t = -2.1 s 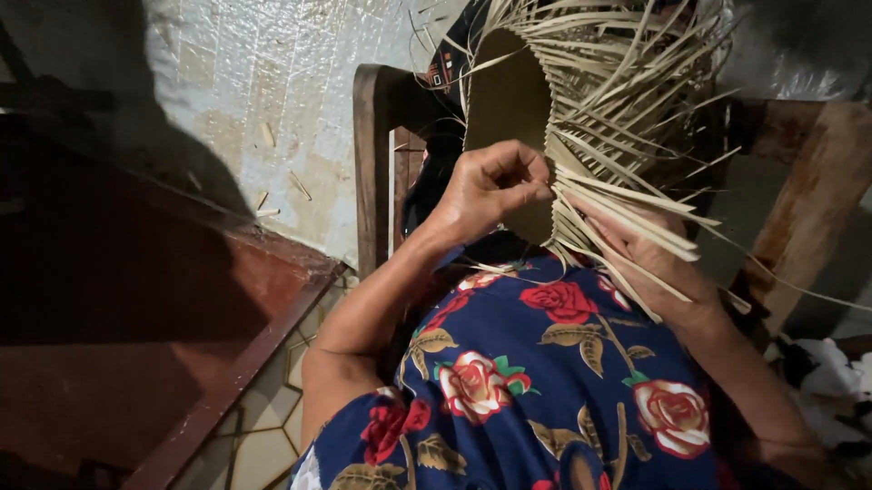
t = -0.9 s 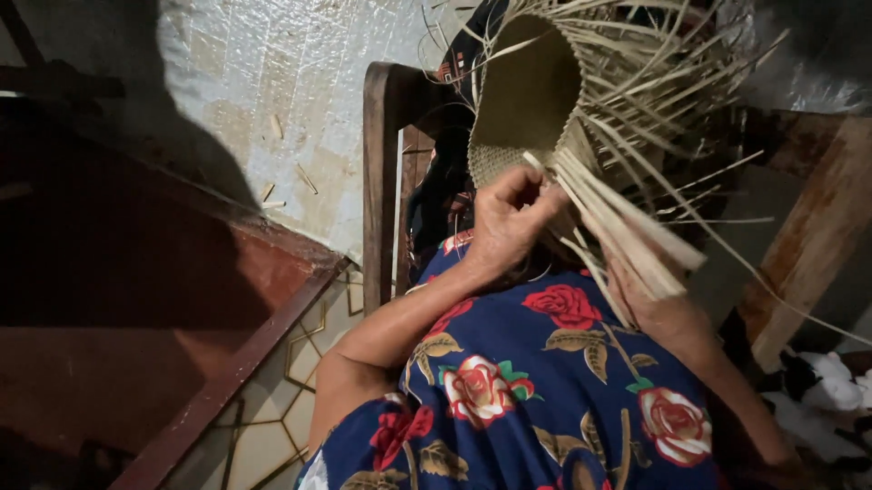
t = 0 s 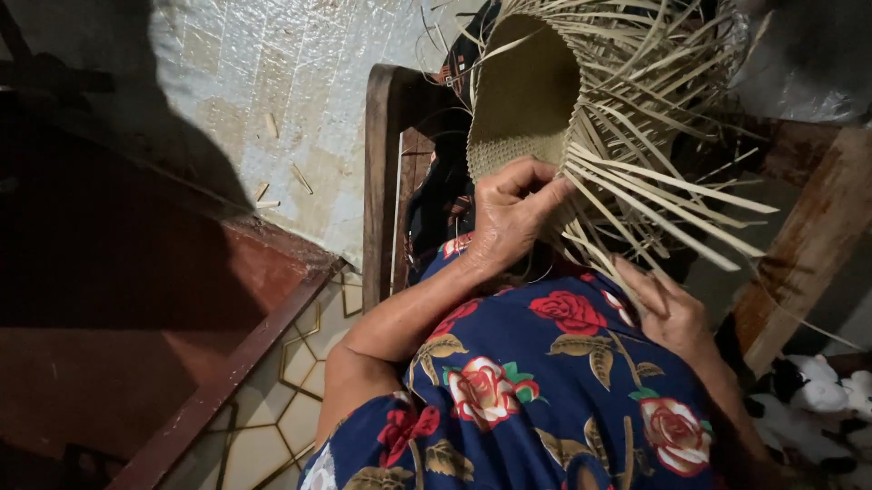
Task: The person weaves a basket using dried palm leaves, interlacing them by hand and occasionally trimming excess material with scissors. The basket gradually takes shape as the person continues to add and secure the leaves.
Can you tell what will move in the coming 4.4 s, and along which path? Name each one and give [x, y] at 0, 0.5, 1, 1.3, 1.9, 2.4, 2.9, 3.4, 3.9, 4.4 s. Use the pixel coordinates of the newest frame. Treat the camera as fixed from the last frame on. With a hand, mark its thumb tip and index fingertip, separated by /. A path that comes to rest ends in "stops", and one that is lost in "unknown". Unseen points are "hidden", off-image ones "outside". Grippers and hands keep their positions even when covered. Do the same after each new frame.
partly woven palm-leaf basket: [575, 112] [604, 114] [602, 113] [609, 113] [601, 109] [589, 114] [588, 116] [593, 117] [598, 123] [598, 128]
left hand: [569, 176]/[557, 191] [592, 191]/[585, 184] [575, 174]/[566, 162] [592, 178]/[580, 118] [566, 164]/[556, 176] [570, 176]/[570, 173] [573, 174]/[566, 175] [582, 174]/[559, 190] [581, 187]/[581, 169] [588, 193]/[581, 179]
right hand: [646, 293]/[625, 266] [758, 236]/[746, 207] [725, 306]/[715, 268] [597, 249]/[596, 245] [672, 231]/[656, 199] [638, 228]/[604, 204] [635, 232]/[602, 204] [624, 233]/[592, 202] [619, 231]/[594, 204] [622, 226]/[610, 210]

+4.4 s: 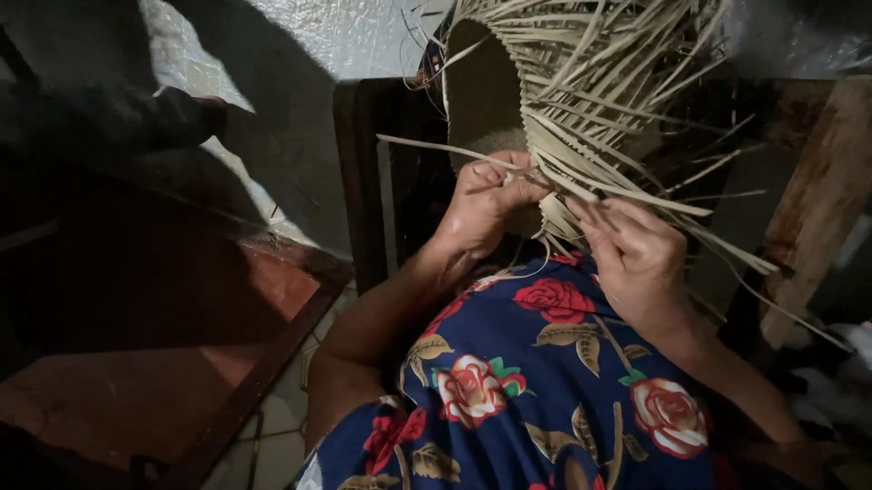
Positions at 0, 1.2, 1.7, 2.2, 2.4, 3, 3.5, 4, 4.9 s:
left hand: [552, 183]/[546, 169] [538, 194]/[548, 177] [561, 188]/[554, 172] [548, 179]/[554, 167] [549, 175]/[551, 168] [516, 266]/[547, 251] [553, 223]/[551, 218] [551, 199]/[543, 191] [550, 193]/[540, 181]
right hand: [583, 215]/[568, 200] [580, 206]/[579, 196] [583, 208]/[572, 192] [587, 206]/[577, 190] [586, 202]/[576, 189] [588, 215]/[577, 207] [580, 203]/[578, 197] [576, 202]/[574, 192] [568, 206]/[569, 194]

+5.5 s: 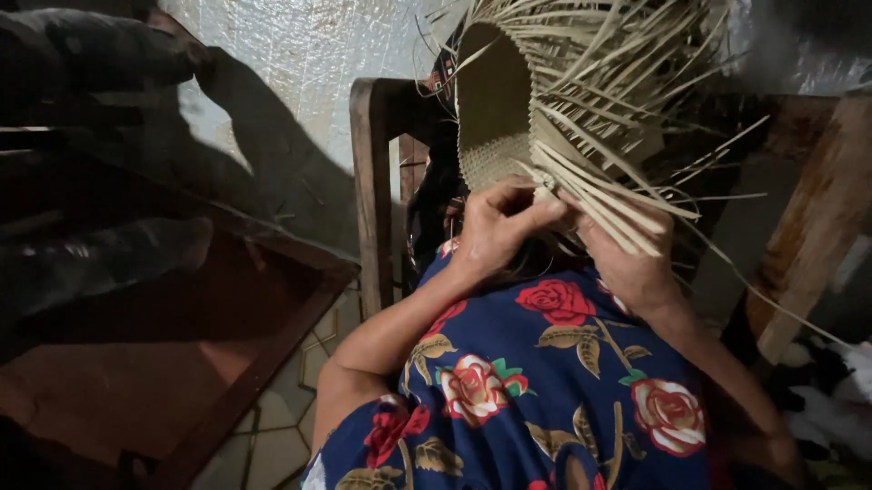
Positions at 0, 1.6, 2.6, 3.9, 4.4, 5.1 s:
partly woven palm-leaf basket: [557, 117] [556, 114] [588, 102] [584, 117] stops
left hand: [571, 210]/[552, 196] [542, 180]/[535, 173] [580, 150]/[579, 119] [558, 158]/[553, 177] [552, 154]/[558, 173] [579, 177]/[570, 193]
right hand: [573, 198]/[569, 190] [620, 246]/[596, 227] [586, 240]/[604, 202] [612, 203]/[593, 175] [609, 205]/[586, 182] [616, 216]/[580, 188]

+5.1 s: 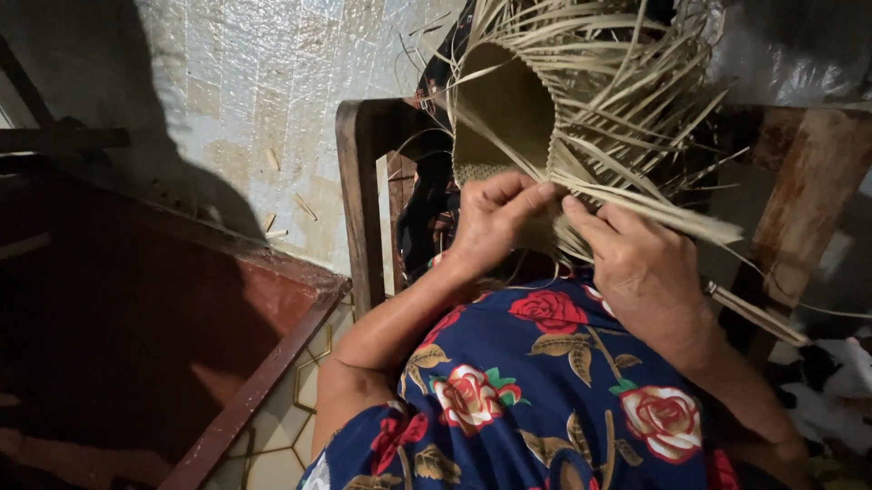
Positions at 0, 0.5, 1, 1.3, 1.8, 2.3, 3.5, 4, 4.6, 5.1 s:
partly woven palm-leaf basket: [564, 136] [564, 143] [561, 137] [561, 138] [559, 144] [554, 144] [548, 148] stops
left hand: [561, 191]/[553, 206] [551, 190]/[551, 203] [552, 191]/[539, 214] [555, 191]/[546, 209] [553, 198]/[547, 216] [541, 222]/[552, 204] [544, 214]/[537, 209] [543, 215]/[538, 212] [536, 208]/[534, 203] [543, 213]/[537, 203]
right hand: [597, 227]/[562, 201] [575, 229]/[556, 209] [579, 224]/[565, 202] [577, 220]/[565, 202] [573, 219]/[561, 202] [578, 230]/[571, 214] [562, 227]/[552, 215] [559, 219]/[550, 212] [559, 223]/[548, 214] [562, 225]/[565, 220]

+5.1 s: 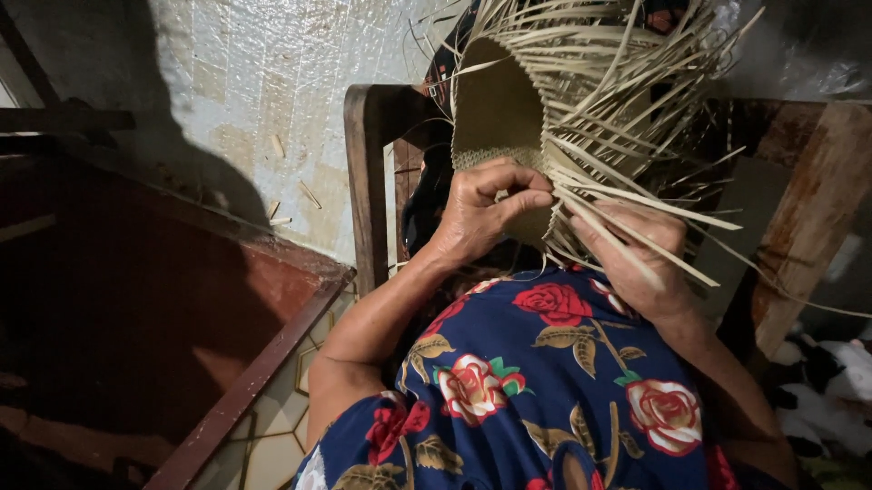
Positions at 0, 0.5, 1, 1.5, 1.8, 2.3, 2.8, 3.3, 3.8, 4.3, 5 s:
partly woven palm-leaf basket: [560, 135] [563, 131] [559, 122] [556, 121] [552, 118] [544, 112] [552, 116] [547, 114] [551, 118] [549, 119] [556, 119]
left hand: [553, 200]/[548, 190] [509, 194]/[499, 198] [551, 216]/[536, 189] [544, 188]/[537, 190] [532, 176]/[524, 180] [523, 170]/[518, 173] [524, 167]/[520, 194] [528, 169]/[530, 182] [533, 171]/[532, 188] [532, 174]/[533, 185] [543, 182]/[543, 188]
right hand: [572, 213]/[576, 208] [574, 201]/[567, 201] [570, 196]/[560, 195] [559, 205]/[540, 186] [587, 234]/[549, 207] [655, 298]/[631, 261] [663, 313]/[637, 300] [591, 214]/[564, 196] [584, 212]/[550, 192] [591, 221]/[555, 193] [585, 221]/[553, 196]

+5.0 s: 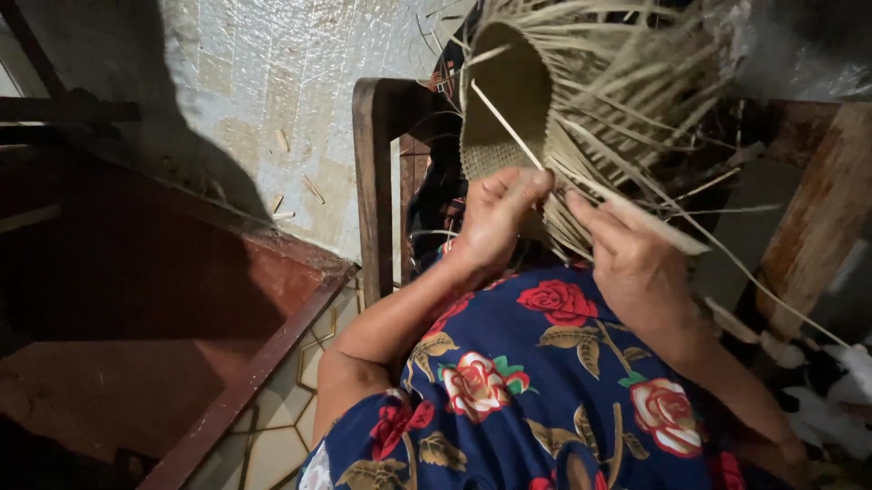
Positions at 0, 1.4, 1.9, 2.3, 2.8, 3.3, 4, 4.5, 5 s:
partly woven palm-leaf basket: [564, 118] [565, 131] [563, 136] [561, 136] [560, 134] [557, 133] [561, 131] [558, 122] [550, 113]
left hand: [549, 182]/[549, 188] [533, 172]/[534, 187] [542, 210]/[548, 211] [547, 246]/[544, 237] [558, 199]/[548, 195] [560, 198]/[554, 193] [555, 188]/[541, 168] [568, 195]/[545, 193] [545, 176]/[534, 178]
right hand: [591, 221]/[560, 195] [581, 216]/[570, 200] [588, 215]/[572, 205] [599, 220]/[571, 198] [579, 214]/[578, 201] [578, 217]/[565, 209] [575, 215]/[566, 204] [569, 207]/[557, 195] [600, 246]/[561, 222]

